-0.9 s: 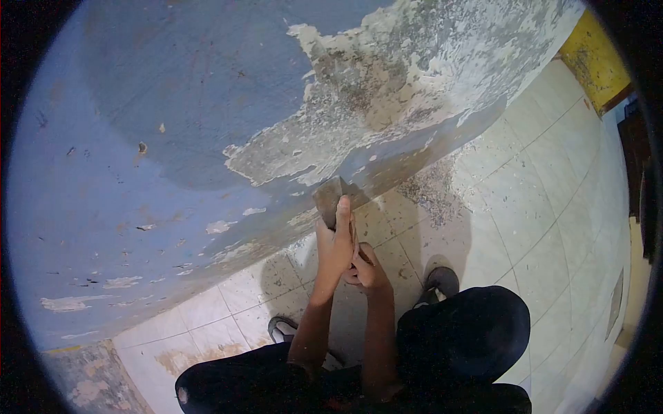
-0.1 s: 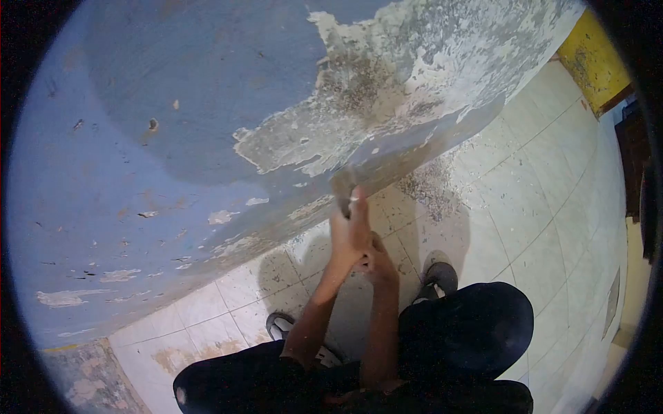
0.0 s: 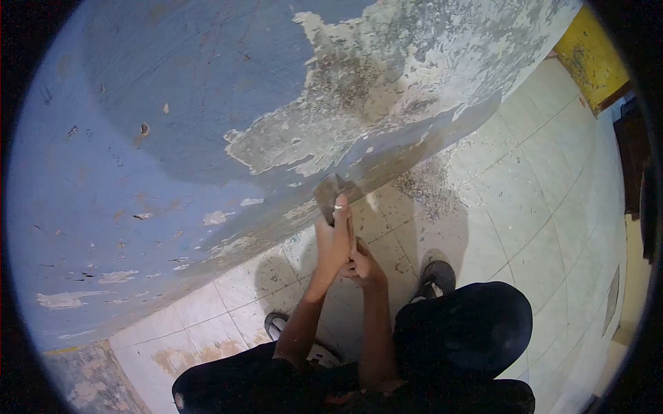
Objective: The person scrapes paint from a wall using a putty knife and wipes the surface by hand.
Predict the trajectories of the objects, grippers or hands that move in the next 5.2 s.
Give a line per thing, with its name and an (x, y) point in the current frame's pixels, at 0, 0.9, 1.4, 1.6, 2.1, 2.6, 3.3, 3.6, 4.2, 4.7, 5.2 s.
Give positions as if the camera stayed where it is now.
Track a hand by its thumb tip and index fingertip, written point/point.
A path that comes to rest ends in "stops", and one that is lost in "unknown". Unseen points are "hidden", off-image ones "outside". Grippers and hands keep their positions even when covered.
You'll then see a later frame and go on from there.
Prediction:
metal putty knife with dark handle: (328, 204) (346, 188) (334, 198) (358, 165) (331, 198) (372, 159) (366, 164) (384, 159) (348, 181) (395, 168) (355, 172)
left hand: (343, 196)/(349, 217) (365, 179)/(367, 202) (352, 186)/(354, 214) (372, 161)/(372, 191) (348, 192)/(356, 216) (391, 164)/(392, 196) (384, 161)/(382, 190) (405, 163)/(399, 186) (368, 177)/(367, 200) (406, 168)/(400, 170) (379, 167)/(375, 194)
right hand: (347, 240)/(341, 238) (371, 224)/(362, 228) (350, 241)/(350, 251) (359, 225)/(356, 238) (349, 237)/(344, 239) (383, 223)/(371, 230) (371, 221)/(363, 231) (392, 214)/(379, 228) (355, 229)/(353, 242) (393, 208)/(383, 220) (362, 222)/(360, 233)

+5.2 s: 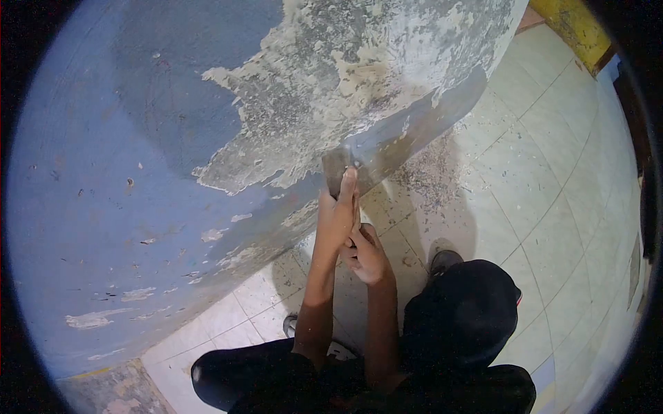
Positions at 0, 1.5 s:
metal putty knife with dark handle: (335, 176) (445, 197)
left hand: (353, 169)/(355, 195) (489, 246)/(507, 240)
right hand: (351, 223)/(350, 234) (439, 172)/(429, 167)

